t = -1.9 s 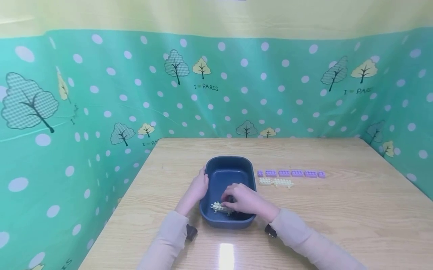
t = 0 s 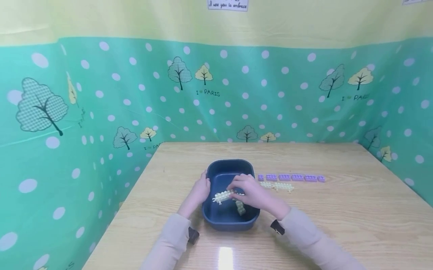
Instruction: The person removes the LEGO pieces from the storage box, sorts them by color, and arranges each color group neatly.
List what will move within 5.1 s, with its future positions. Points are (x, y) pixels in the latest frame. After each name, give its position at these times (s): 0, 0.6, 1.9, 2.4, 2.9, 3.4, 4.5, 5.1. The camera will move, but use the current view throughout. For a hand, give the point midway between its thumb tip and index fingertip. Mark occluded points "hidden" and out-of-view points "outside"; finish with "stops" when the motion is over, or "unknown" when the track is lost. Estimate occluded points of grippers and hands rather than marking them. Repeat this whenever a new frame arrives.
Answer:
long cream LEGO piece with side pegs: (223, 197) (241, 185) (288, 176) (302, 178) (307, 184) (306, 187) stops
right hand: (226, 197) (245, 185) (293, 177) (308, 180) (313, 186) (311, 189) stops

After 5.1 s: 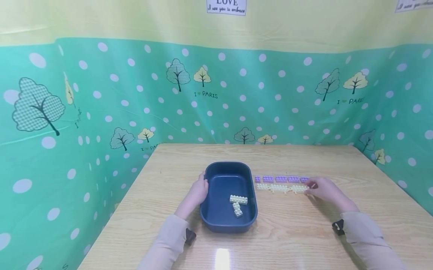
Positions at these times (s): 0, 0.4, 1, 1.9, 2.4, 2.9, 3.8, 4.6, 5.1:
long cream LEGO brick: (239, 200) (239, 200) (239, 200) (239, 200) (232, 198) (232, 199) (229, 202) (227, 203) (226, 203)
right hand: (304, 190) (299, 180) (267, 173) (232, 193) (226, 199) (228, 200) (229, 204) stops

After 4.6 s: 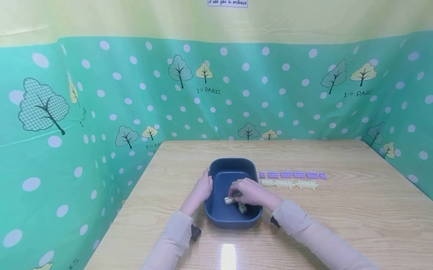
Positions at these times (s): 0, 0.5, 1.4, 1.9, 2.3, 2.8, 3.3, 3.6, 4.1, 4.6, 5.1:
long cream LEGO brick: (231, 200) (230, 199) (225, 192) (228, 184) (238, 178) (249, 176) (264, 171) (275, 169) (292, 169) (308, 171) (321, 176)
right hand: (229, 200) (231, 201) (227, 193) (229, 185) (240, 179) (252, 176) (267, 172) (279, 170) (297, 170) (313, 171) (326, 176)

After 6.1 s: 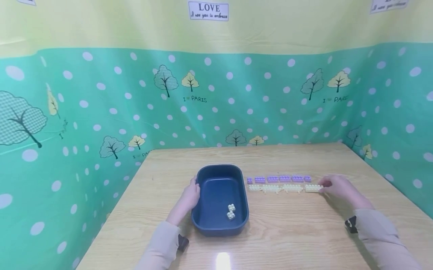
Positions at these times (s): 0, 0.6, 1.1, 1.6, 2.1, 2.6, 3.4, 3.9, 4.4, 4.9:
right hand: (319, 191) (318, 191) (311, 181) (291, 176) (266, 176) (245, 182) (227, 200) (227, 206) stops

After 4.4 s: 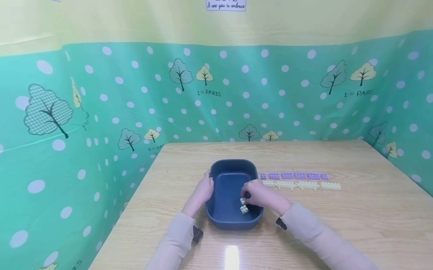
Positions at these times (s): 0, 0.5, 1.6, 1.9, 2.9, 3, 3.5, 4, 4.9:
small square cream LEGO brick: (244, 201) (242, 200) (237, 196) (236, 192) (264, 181) (266, 181) (280, 177) (294, 175) (316, 175)
right hand: (241, 202) (239, 201) (234, 198) (234, 195) (263, 183) (265, 183) (279, 178) (294, 176) (317, 175)

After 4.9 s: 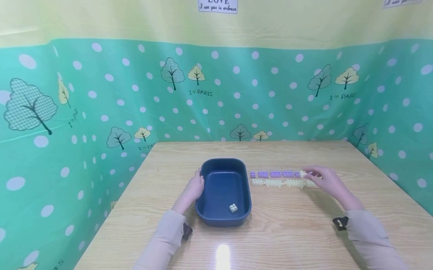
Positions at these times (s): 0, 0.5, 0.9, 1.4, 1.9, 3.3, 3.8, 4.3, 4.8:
small square cream LEGO brick: (303, 174) (315, 175) (322, 177) (328, 180) (330, 183) hidden hidden hidden (327, 184)
right hand: (304, 174) (315, 174) (323, 177) (329, 180) (330, 184) (315, 177) (294, 171) (279, 169) (259, 175)

